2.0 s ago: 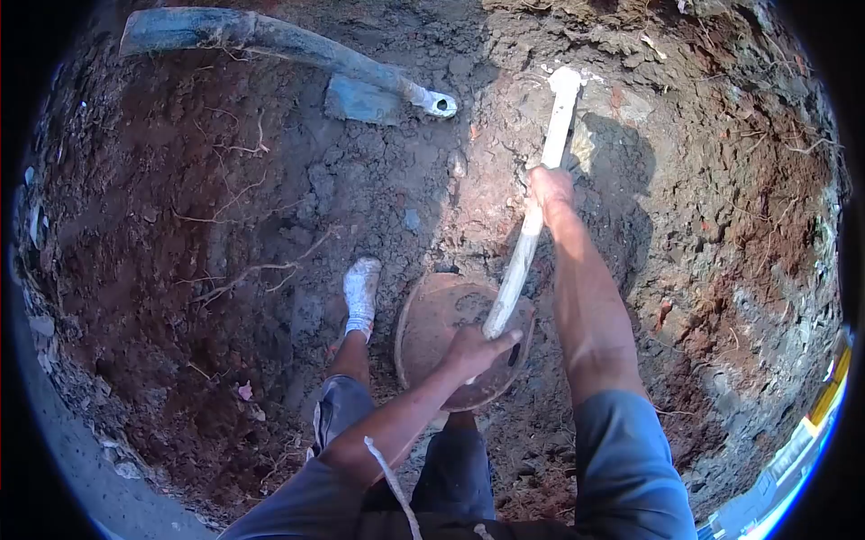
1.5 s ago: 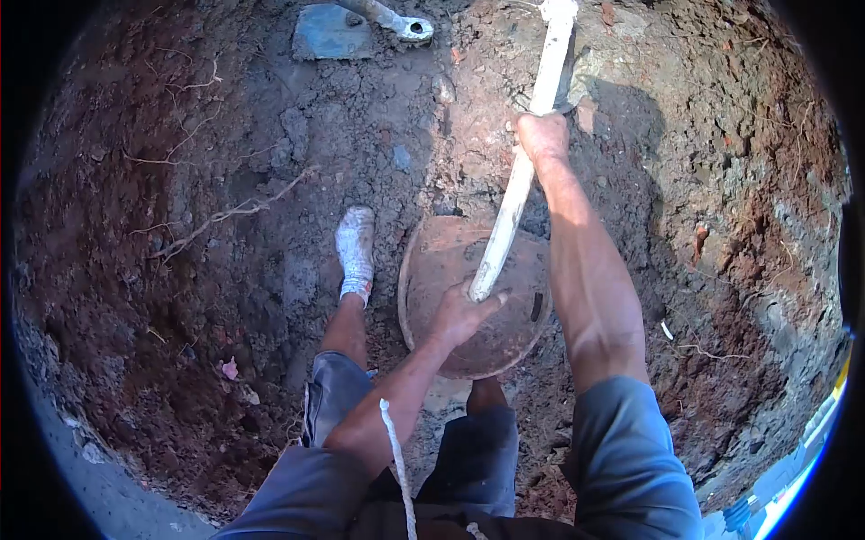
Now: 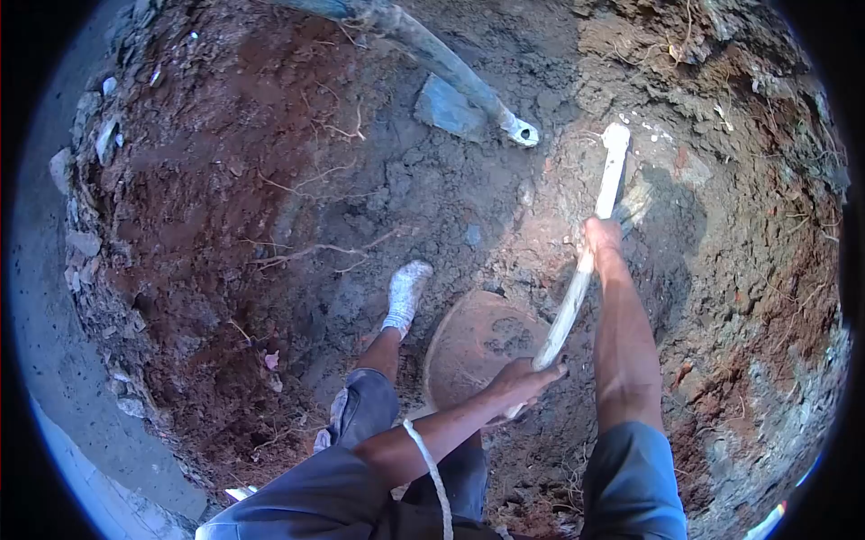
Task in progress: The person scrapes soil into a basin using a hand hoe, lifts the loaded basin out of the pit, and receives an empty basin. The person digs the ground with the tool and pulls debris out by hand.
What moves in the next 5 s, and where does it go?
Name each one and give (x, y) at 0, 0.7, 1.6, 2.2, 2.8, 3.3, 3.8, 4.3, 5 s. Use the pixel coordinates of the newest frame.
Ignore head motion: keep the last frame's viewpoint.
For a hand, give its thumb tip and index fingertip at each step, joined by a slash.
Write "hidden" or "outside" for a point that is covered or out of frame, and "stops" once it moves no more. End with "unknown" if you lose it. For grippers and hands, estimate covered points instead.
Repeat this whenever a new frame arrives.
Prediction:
hand hoe with pale wooden handle: (587, 259) (555, 316) (570, 423) (565, 299) (556, 313) (558, 357) (560, 397) (550, 388) (533, 398)
muddy crumpled sack: (630, 205) (630, 205) (630, 205) (630, 205) (630, 205) (539, 274) (552, 279) (541, 274) (535, 253)
left hand: (568, 366)/(553, 379) (512, 388)/(505, 384) (460, 484)/(461, 469) (537, 377)/(521, 383) (512, 398)/(507, 391) (461, 444)/(457, 435) (513, 347)/(491, 330) (551, 262)/(537, 252) (540, 253)/(530, 241)
right hand: (593, 224)/(591, 229) (566, 251)/(565, 247) (543, 429)/(555, 419) (578, 240)/(576, 242) (568, 252)/(565, 254) (540, 354)/(543, 353) (553, 382)/(550, 386) (545, 375)/(568, 376) (528, 272)/(546, 264)

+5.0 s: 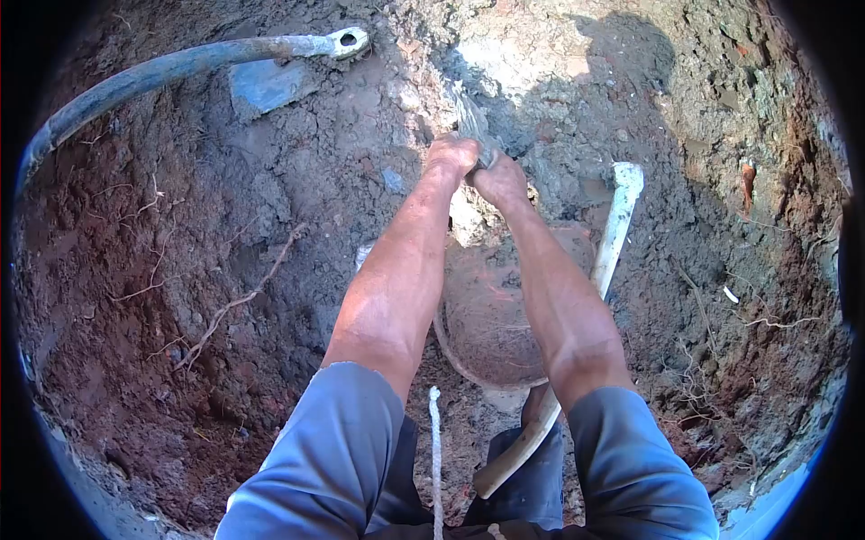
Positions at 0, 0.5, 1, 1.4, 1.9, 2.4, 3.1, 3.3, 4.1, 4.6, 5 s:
muddy crumpled sack: (473, 148) (443, 152) (447, 163) (415, 204) (528, 277) hidden hidden hidden hidden hidden hidden
left hand: (470, 143)/(454, 139) (458, 146)/(435, 143) (463, 128)/(461, 134) (428, 255)/(432, 253) (663, 523)/(599, 496) unknown
right hand: (469, 175)/(492, 151) (444, 175)/(451, 184) (435, 193)/(440, 197) (415, 333)/(420, 325) outside/(564, 530) unknown

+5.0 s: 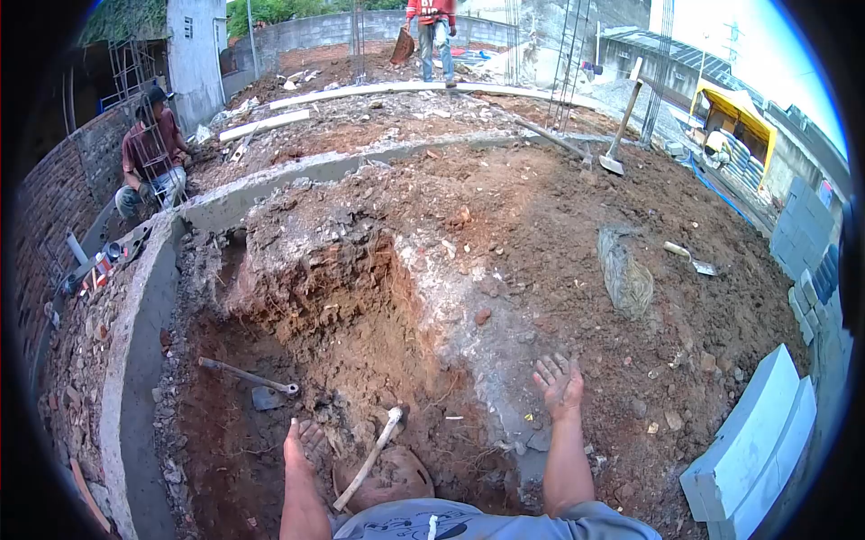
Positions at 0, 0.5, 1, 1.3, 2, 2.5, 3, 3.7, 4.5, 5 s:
left hand: (291, 419)/(308, 422) (288, 392)/(310, 389) (318, 394)/(336, 397) (299, 396)/(321, 395) (306, 437)/(315, 437) (313, 436)/(321, 436) (312, 444)/(320, 447) (318, 440)/(326, 440) stops
right hand: (576, 356)/(557, 351) (693, 290)/(684, 268) (599, 366)/(578, 366) (600, 349)/(579, 342) (521, 369)/(507, 376) (531, 374)/(517, 378) (531, 377)/(519, 381) (554, 379)/(540, 380) (545, 376)/(531, 378) (546, 375)/(532, 377)

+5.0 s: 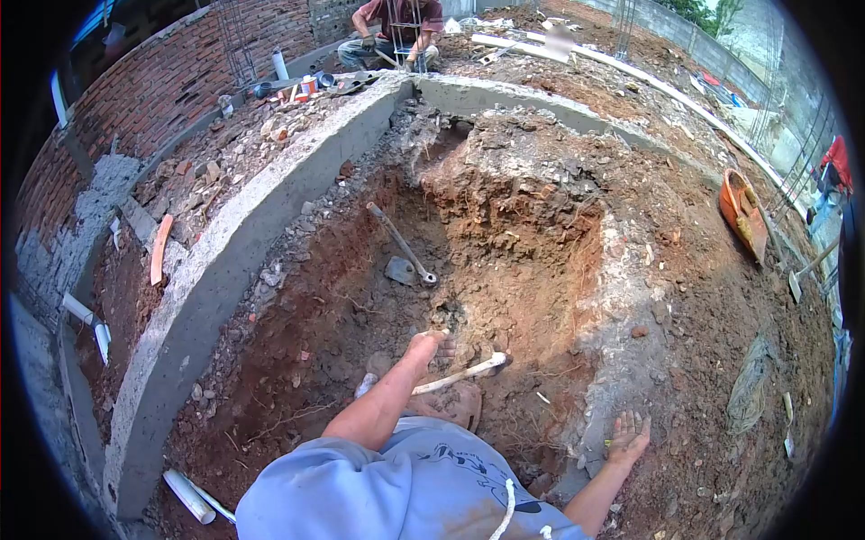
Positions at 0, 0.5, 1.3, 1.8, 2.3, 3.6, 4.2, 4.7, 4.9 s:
left hand: (446, 331)/(452, 337) (442, 336)/(447, 342) (462, 335)/(466, 344) (480, 330)/(481, 335) (468, 358)/(465, 353) (480, 352)/(476, 354) (479, 323)/(498, 341) (485, 338)/(491, 348) (497, 337)/(504, 348)
right hand: (651, 419)/(638, 413) (644, 419)/(636, 418) (622, 426)/(631, 428) (623, 425)/(635, 425) (570, 384)/(577, 368) (598, 423)/(625, 410) unknown

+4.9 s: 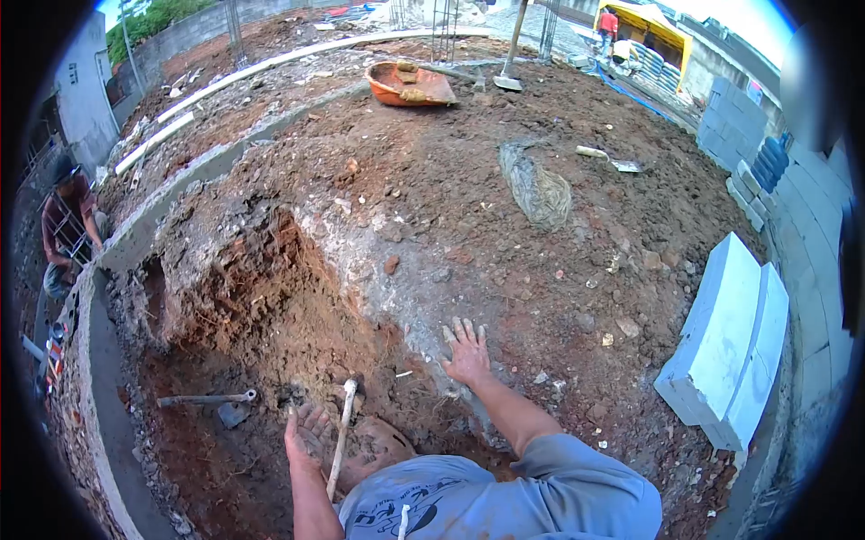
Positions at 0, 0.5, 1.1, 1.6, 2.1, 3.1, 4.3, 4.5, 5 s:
left hand: (289, 410)/(309, 405) (315, 385)/(335, 385) (322, 383)/(341, 384) (321, 385)/(339, 387) (323, 386)/(340, 387) (324, 390)/(339, 394) stops

